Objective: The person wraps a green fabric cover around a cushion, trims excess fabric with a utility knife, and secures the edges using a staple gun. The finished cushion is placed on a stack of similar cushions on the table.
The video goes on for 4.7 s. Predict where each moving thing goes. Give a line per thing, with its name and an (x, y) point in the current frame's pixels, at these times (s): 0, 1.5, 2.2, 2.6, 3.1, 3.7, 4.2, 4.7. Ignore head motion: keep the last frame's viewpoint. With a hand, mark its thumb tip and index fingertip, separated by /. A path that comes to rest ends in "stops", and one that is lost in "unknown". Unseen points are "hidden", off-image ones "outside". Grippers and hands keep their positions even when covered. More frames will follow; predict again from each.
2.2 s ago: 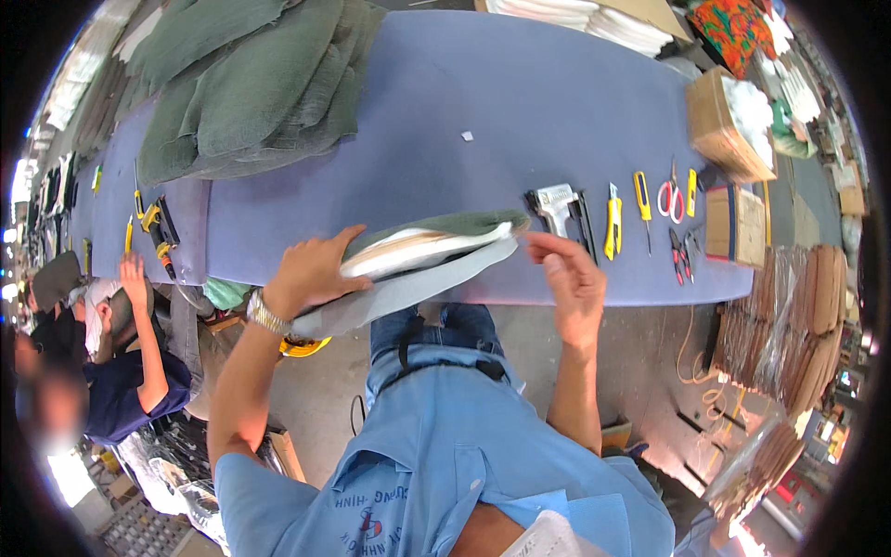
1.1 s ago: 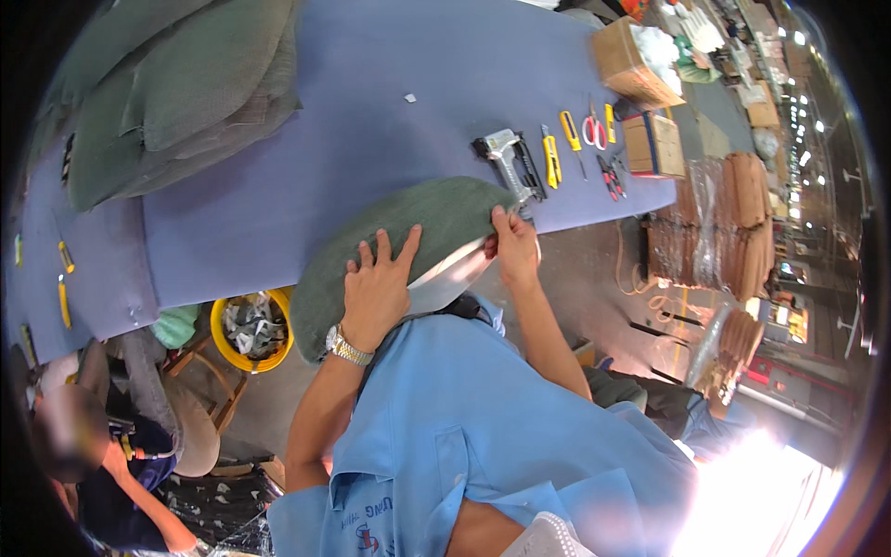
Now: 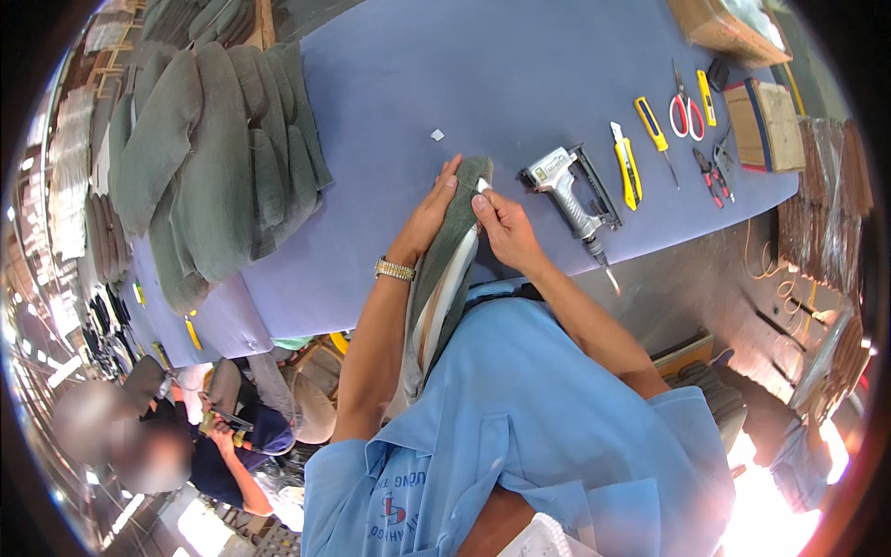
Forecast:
green fabric-covered cushion: (445, 272) (465, 262) (453, 248) (451, 248) (449, 252) (455, 268) (455, 255) (448, 250)
silver pneumatic staple gun: (571, 191) (561, 225) (538, 221) (531, 229) (535, 232) (530, 232) (530, 242) (529, 241)
left hand: (451, 176)/(456, 158) (489, 221)/(456, 178) (490, 229)/(460, 176) (485, 228)/(451, 176) (495, 232)/(469, 168) (476, 225)/(460, 183) (480, 238)/(447, 194) (476, 243)/(448, 189)
right hand: (475, 200)/(476, 221) (547, 243)/(546, 197) (535, 245)/(519, 200) (527, 250)/(516, 201) (529, 254)/(516, 211) (519, 249)/(513, 209) (523, 262)/(517, 217) (521, 265)/(512, 216)

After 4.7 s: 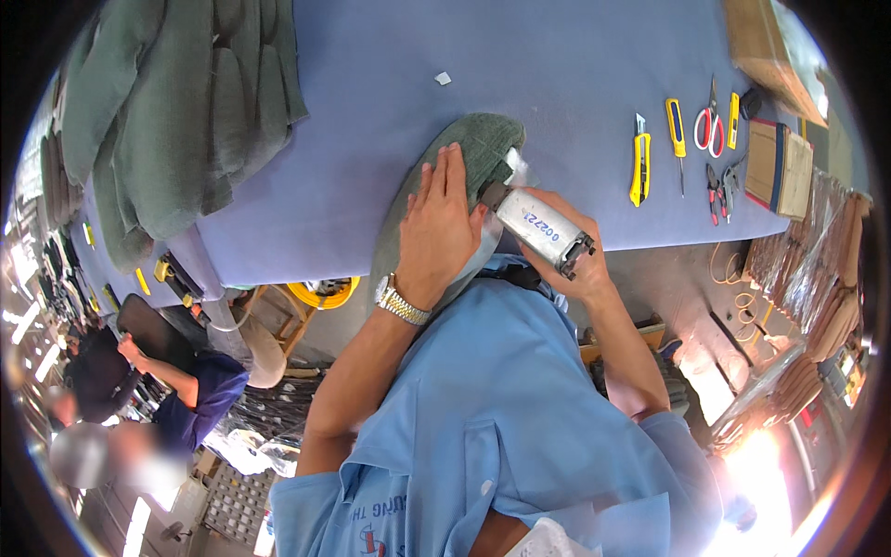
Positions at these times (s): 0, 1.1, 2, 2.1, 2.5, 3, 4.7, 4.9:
green fabric-covered cushion: (439, 216) (445, 215) (447, 231) (445, 230) (444, 219) (444, 217) (469, 205) (471, 209)
silver pneumatic staple gun: (539, 228) (531, 250) (529, 233) (527, 235) (529, 248) (528, 257) (569, 206) (603, 216)
left hand: (471, 212)/(450, 146) (476, 216)/(444, 149) (453, 209)/(442, 163) (467, 222)/(445, 167) (464, 232)/(431, 177) (466, 238)/(438, 178) (504, 189)/(481, 129) (539, 191)/(524, 138)
right hand: (521, 249)/(522, 193) (518, 273)/(513, 214) (514, 252)/(514, 208) (512, 254)/(513, 209) (515, 265)/(514, 216) (515, 273)/(509, 221) (539, 237)/(549, 193) (568, 231)/(578, 195)

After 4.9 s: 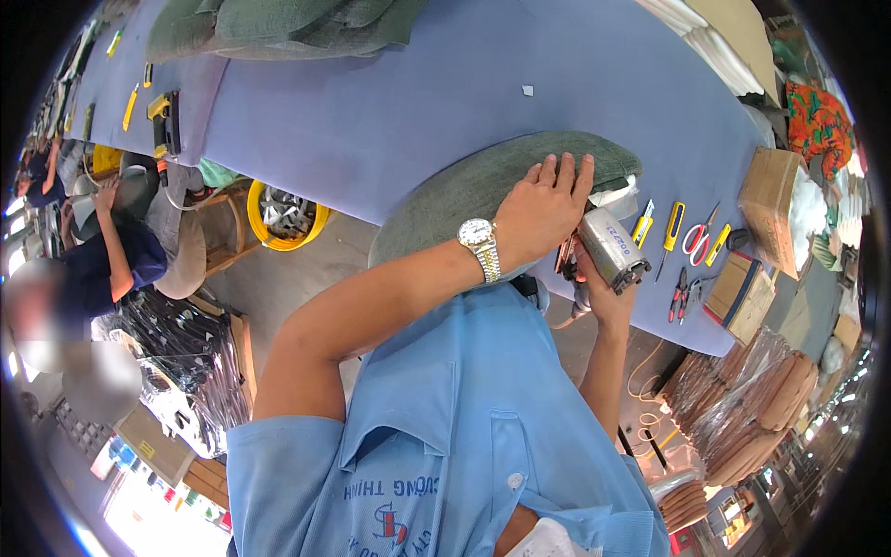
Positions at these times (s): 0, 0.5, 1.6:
silver pneumatic staple gun: (607, 249) (593, 240) (595, 234)
left hand: (567, 204)/(582, 155) (329, 121)/(367, 122) (435, 146)/(449, 122)

